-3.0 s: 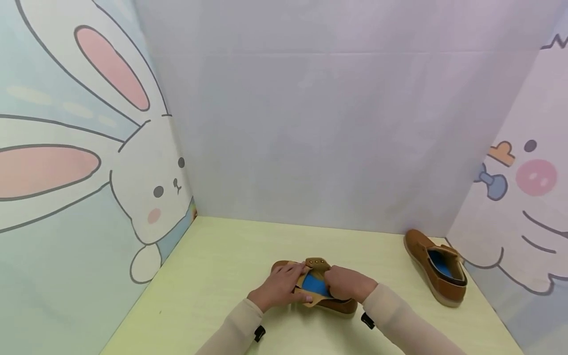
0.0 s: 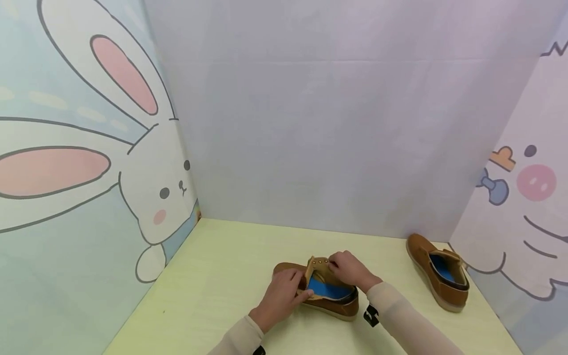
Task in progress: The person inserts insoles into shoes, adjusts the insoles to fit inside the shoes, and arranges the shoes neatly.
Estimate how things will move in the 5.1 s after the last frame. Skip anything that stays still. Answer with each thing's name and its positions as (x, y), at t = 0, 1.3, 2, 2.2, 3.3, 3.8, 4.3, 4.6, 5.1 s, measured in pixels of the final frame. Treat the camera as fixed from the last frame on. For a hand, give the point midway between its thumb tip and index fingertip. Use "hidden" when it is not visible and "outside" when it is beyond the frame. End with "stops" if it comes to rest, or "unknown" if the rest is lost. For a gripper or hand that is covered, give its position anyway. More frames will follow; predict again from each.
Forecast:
brown leather shoe: (316, 293) (317, 294) (316, 291) (317, 290) (316, 288) (316, 287) (340, 264) (364, 256) (390, 258)
blue insole: (326, 290) (326, 290) (326, 290) (326, 290) (326, 286) (327, 284) (351, 265) (374, 259) hidden
left hand: (309, 290) (314, 285) (314, 287) (314, 287) (292, 271) (267, 269) (269, 269) stops
right hand: (331, 272) (320, 283) (326, 283) (324, 278) (328, 290) (331, 294) (353, 276) (377, 270) (402, 269)

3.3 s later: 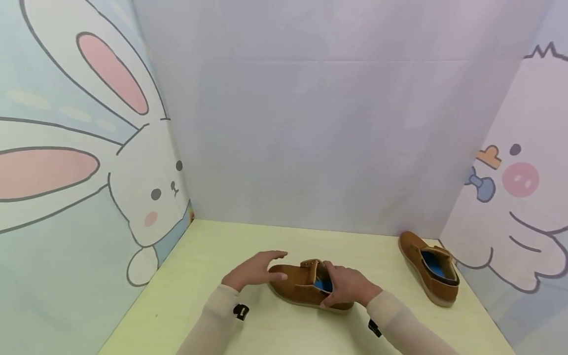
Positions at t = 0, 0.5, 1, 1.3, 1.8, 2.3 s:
brown leather shoe: (311, 287) (311, 286) (334, 262) (358, 254) (383, 256) hidden
blue insole: (321, 285) (322, 283) (346, 263) (368, 257) hidden hidden
left hand: (287, 270) (262, 269) (264, 269) stops
right hand: (323, 289) (326, 292) (348, 274) (370, 267) (395, 266) unknown

